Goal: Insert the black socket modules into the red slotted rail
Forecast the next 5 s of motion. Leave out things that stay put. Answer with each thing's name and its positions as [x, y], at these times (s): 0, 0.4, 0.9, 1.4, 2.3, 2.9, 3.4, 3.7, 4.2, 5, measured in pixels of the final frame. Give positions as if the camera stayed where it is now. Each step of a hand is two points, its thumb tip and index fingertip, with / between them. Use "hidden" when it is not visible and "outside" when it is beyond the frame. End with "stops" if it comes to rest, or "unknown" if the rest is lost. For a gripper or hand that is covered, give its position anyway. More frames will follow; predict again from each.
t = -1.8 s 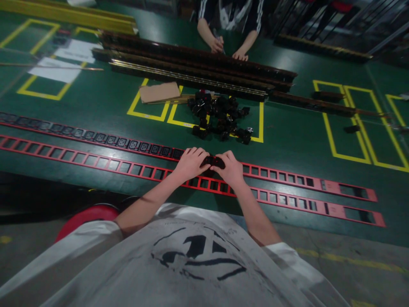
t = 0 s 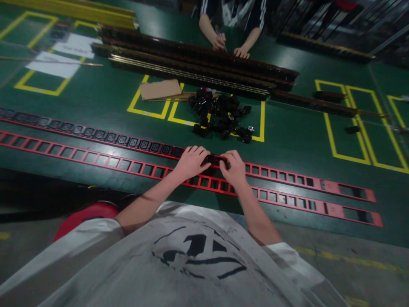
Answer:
black socket module: [247, 138] [247, 138] [247, 138] [247, 138] [247, 143] [251, 145] [242, 159] [242, 162] [233, 165] [230, 165]
left hand: [209, 163]/[209, 155] [209, 163]/[209, 156] [210, 163]/[209, 156] [214, 164]/[213, 157] [219, 165]/[219, 158] [219, 165]/[220, 158] [219, 165]/[223, 162] [218, 165]/[223, 159] stops
right hand: [222, 160]/[218, 156] [217, 163]/[216, 158] [219, 163]/[217, 157] [220, 162]/[218, 155] [242, 146]/[247, 134] [245, 146]/[249, 139] [241, 162]/[241, 154] [234, 165]/[240, 159] [227, 167]/[228, 159] [227, 166]/[224, 160]

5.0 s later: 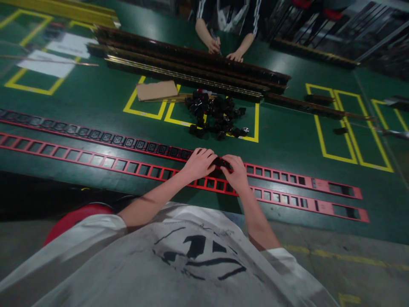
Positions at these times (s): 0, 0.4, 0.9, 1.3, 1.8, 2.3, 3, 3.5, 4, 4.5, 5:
black socket module: [225, 165] [223, 165] [221, 164] [216, 164] [221, 166] [221, 166] [222, 166] [222, 165] [222, 163] [222, 164] [225, 166]

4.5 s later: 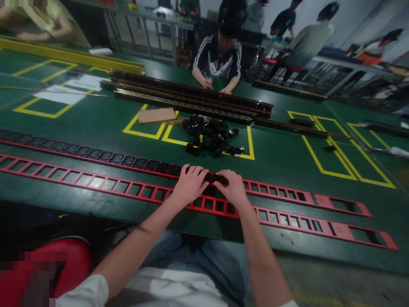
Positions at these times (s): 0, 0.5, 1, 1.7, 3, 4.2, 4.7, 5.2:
red slotted rail: [165, 170] [165, 170] [165, 170] [165, 170] [165, 170] [162, 169] [143, 161] [137, 162]
black socket module: [217, 153] [217, 153] [217, 153] [221, 158] [225, 158] [274, 182] [260, 175] [247, 178]
left hand: [207, 181]/[209, 172] [217, 181]/[219, 173] [214, 181]/[215, 177] [217, 181]/[217, 175] [203, 184]/[205, 169] [110, 164]/[117, 153] [91, 154]/[95, 144] [148, 169]/[151, 156]
right hand: [216, 182]/[216, 176] [220, 184]/[216, 175] [222, 171]/[218, 163] [218, 162]/[219, 157] [224, 160]/[220, 156] [274, 178]/[273, 176] [258, 167]/[258, 168] [244, 171]/[244, 172]

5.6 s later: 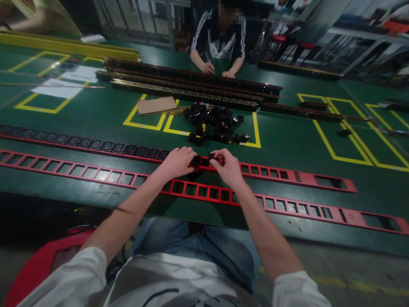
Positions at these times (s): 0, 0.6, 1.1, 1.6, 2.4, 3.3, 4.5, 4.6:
black socket module: [217, 159] [208, 164] stops
right hand: [211, 161]/[216, 159] [206, 166]/[206, 164] [207, 166]/[204, 163] [207, 166]/[203, 164] [206, 166]/[202, 164] [207, 165]/[201, 162] [207, 165]/[205, 160] [207, 165]/[205, 160]

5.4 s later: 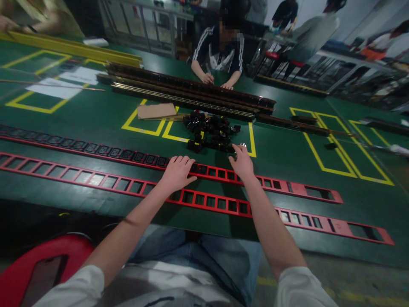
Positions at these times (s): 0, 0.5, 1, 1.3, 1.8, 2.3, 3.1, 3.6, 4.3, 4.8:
black socket module: [232, 150] [233, 156] [233, 157] [235, 157] [219, 173] [212, 174] [209, 173] [210, 173] [213, 172] [215, 173]
right hand: [231, 156]/[232, 144] [231, 158]/[229, 151] [229, 157]/[229, 151] [228, 158]/[231, 151] [212, 174]/[212, 165] [210, 174]/[208, 167] [209, 174]/[207, 163] [209, 175]/[206, 163] [210, 174]/[207, 165] [211, 174]/[209, 167]

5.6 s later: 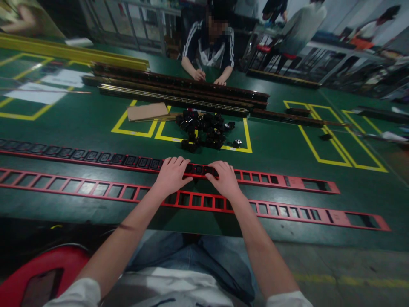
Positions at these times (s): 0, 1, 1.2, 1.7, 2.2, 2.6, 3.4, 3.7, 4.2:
red slotted rail: [131, 162] [131, 162] [131, 162] [131, 162] [131, 162] [129, 162] [116, 160] stops
right hand: [207, 173]/[206, 167] [209, 173]/[207, 167] [208, 173]/[206, 167] [208, 174]/[210, 163] [233, 180]/[236, 168] [234, 181]/[237, 170] [233, 155]/[233, 147] [237, 149]/[235, 141] [236, 148]/[235, 141]

